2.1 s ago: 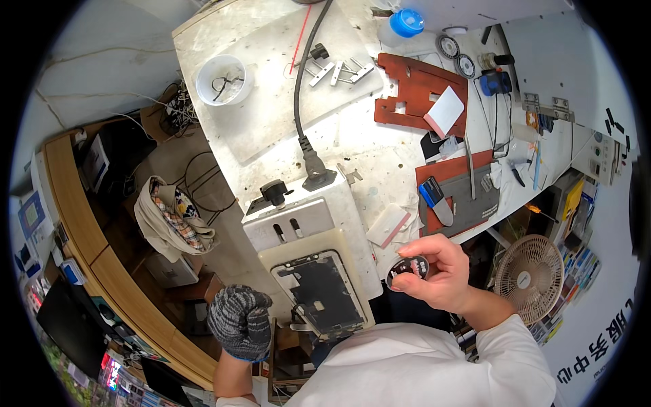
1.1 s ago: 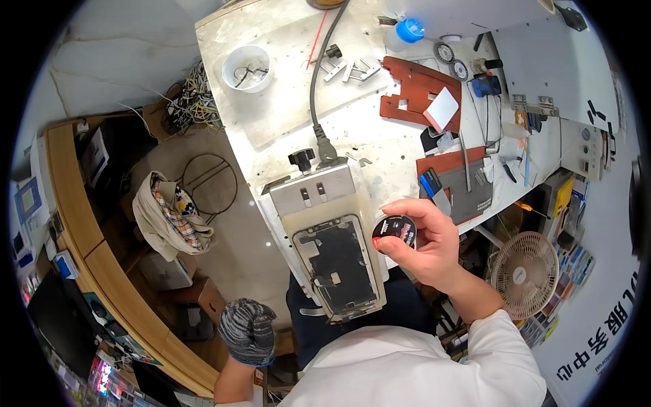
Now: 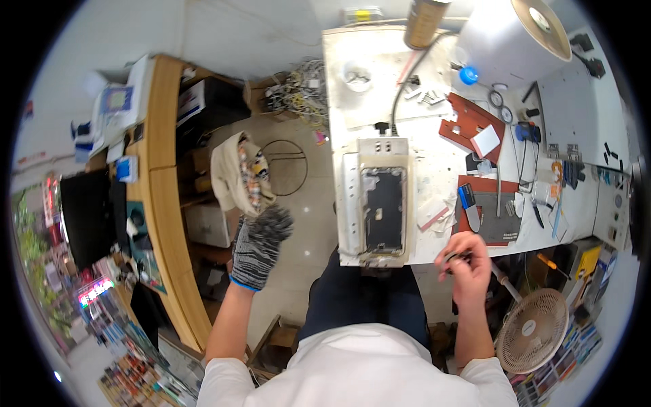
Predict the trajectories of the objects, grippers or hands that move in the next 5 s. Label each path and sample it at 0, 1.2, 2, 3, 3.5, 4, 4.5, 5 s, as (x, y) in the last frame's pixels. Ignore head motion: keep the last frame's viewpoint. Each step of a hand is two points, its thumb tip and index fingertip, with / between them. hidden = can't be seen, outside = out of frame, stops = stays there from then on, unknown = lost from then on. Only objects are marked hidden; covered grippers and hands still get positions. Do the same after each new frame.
small black wire spool with red label: (458, 258) (198, 326) hidden hidden hidden hidden hidden hidden
small black wire spool with red label: hidden hidden hidden outside outside (293, 398) (320, 366) (273, 269)
left hand: (247, 216)/(277, 208) (213, 353)/(216, 346) (302, 319)/(310, 314) (272, 403)/(282, 402) outside (285, 396)/(293, 395) (306, 362)/(316, 359) (262, 272)/(267, 264)
right hand: (448, 256)/(452, 244) (201, 333)/(203, 328) (275, 343)/(273, 340) outside outside outside outside (404, 254)/(409, 245)

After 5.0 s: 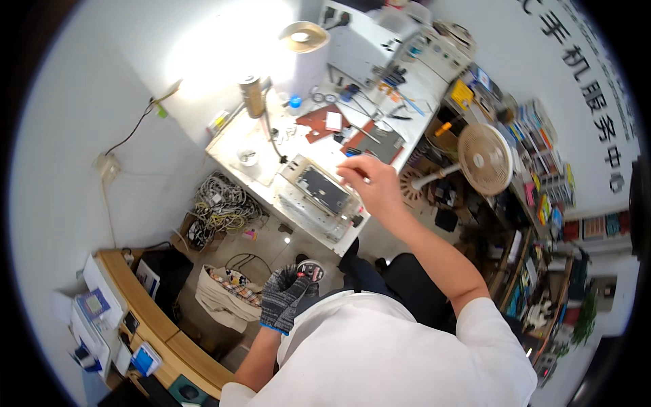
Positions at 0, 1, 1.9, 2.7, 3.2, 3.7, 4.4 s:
small black wire spool with red label: (310, 272) (339, 196) (353, 217) (375, 219) (388, 204) (397, 202) (389, 200)
left hand: (307, 280)/(305, 273) (318, 226)/(319, 223) (336, 232)/(336, 221) (373, 226)/(361, 210) (384, 212)/(374, 198) (388, 224)/(378, 211) (353, 220)/(348, 215)
right hand: (343, 171)/(342, 169) (339, 184)/(325, 183) (371, 213)/(356, 203) (394, 213)/(398, 204) (403, 194)/(404, 186) (402, 200)/(402, 193) (401, 196)/(400, 187)

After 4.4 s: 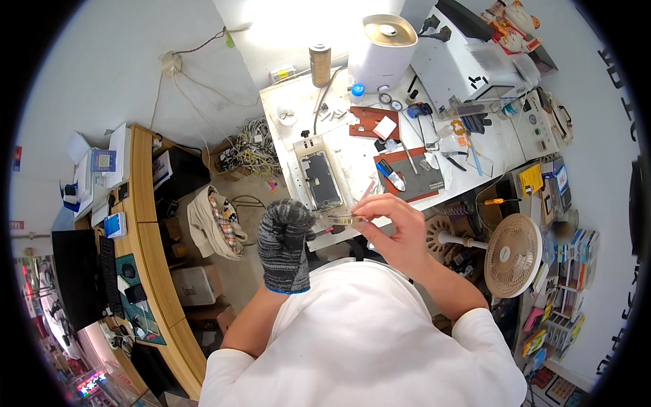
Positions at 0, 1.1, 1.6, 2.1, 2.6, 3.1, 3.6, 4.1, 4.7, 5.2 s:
small black wire spool with red label: (343, 219) (355, 216) (370, 212) (356, 230) (352, 218) (353, 220) (361, 223) (364, 230) (375, 224) (371, 223)
left hand: (297, 215)/(297, 207) (313, 202)/(316, 198) (293, 206)/(296, 196) (344, 222)/(344, 204) (310, 208)/(318, 202) (316, 208)/(321, 204) (339, 237)/(334, 216) (341, 236)/(341, 229) (322, 218)/(330, 215) (339, 224)/(345, 225)
right hand: (361, 224)/(362, 213) (357, 225)/(351, 206) (373, 224)/(366, 205) (365, 238)/(354, 223) (364, 225)/(359, 213) (366, 228)/(365, 216) (372, 226)/(373, 221) (372, 234)/(376, 227) (372, 233)/(378, 205) (373, 227)/(373, 212)

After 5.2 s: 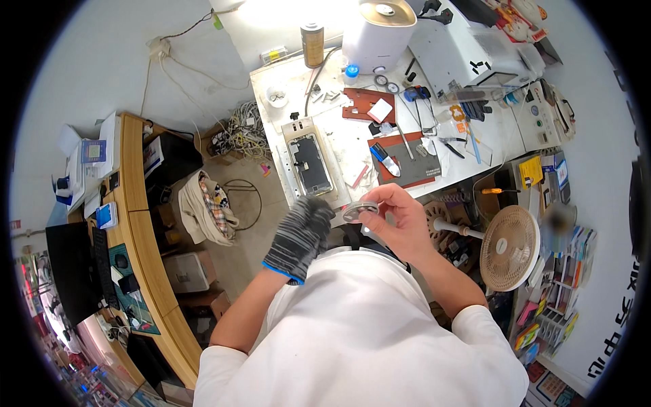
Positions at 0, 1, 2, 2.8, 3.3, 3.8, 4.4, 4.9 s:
small black wire spool with red label: (360, 212) (368, 203) (323, 198) (341, 151) (342, 155) (342, 156) (336, 160) (334, 166)
left hand: (326, 212)/(333, 212) (326, 229)/(338, 231) (294, 183)/(290, 160) (279, 143)/(276, 137) (275, 147)/(271, 138) (278, 146)/(272, 138) (273, 148)/(267, 143) (269, 154)/(263, 148)
right hand: (362, 216)/(362, 200) (371, 205)/(358, 183) (330, 203)/(322, 179) (339, 155)/(337, 143) (338, 159)/(340, 147) (338, 160)/(340, 149) (332, 165)/(334, 152) (331, 173)/(333, 159)

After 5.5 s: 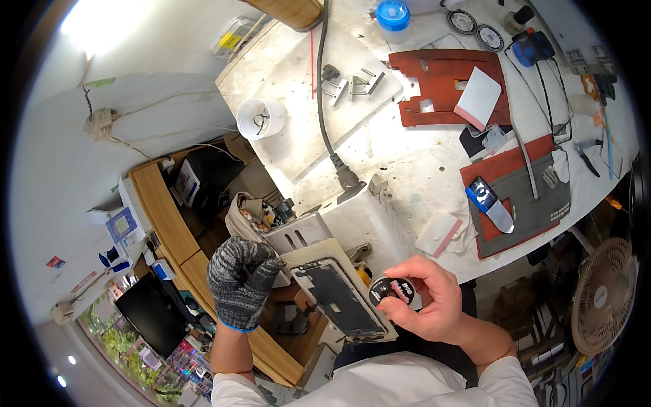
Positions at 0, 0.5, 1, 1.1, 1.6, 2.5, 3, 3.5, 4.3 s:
small black wire spool with red label: (392, 292) (403, 290) (410, 287) (413, 284) (417, 216) (336, 181) (332, 175) (334, 177) (337, 181)
left hand: (275, 261)/(264, 257) (282, 252)/(270, 248) (290, 251)/(278, 246) (287, 254)/(276, 248) (275, 257)/(262, 253) (327, 301)/(322, 290) (328, 299)/(322, 289) (329, 297)/(325, 288) (350, 314)/(344, 307)
right hand: (387, 304)/(391, 275) (396, 302)/(403, 270) (402, 298)/(416, 266) (404, 294)/(421, 261) (405, 226)/(429, 180) (329, 188)/(326, 140) (323, 183)/(324, 136) unknown

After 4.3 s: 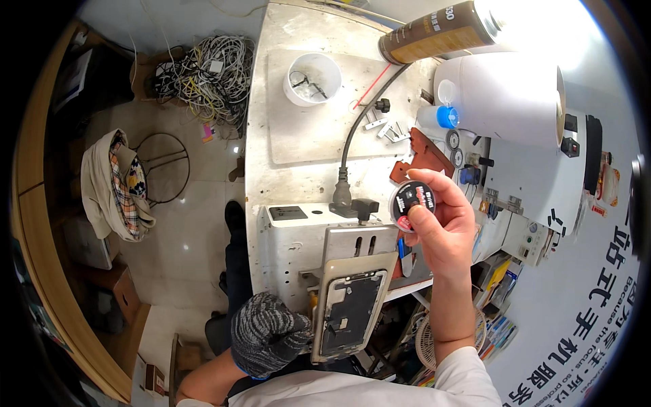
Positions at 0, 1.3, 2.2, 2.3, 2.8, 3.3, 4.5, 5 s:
small black wire spool with red label: (413, 206) (419, 214) (429, 234) (425, 240) (404, 266) (413, 280) (396, 292) (398, 312)
left hand: (306, 333)/(303, 326) (298, 334)/(299, 329) (296, 333)/(294, 327) (293, 330)/(290, 325) (263, 324)/(264, 322) (261, 310)/(263, 309) (229, 332)/(234, 332) (260, 311)/(260, 320)
right hand: (415, 209)/(413, 173) (416, 222)/(420, 186) (428, 238)/(433, 209) (425, 247)/(430, 217) (400, 275)/(404, 242) (410, 288)/(415, 260) (386, 299)/(394, 271) (388, 319)/(397, 295)

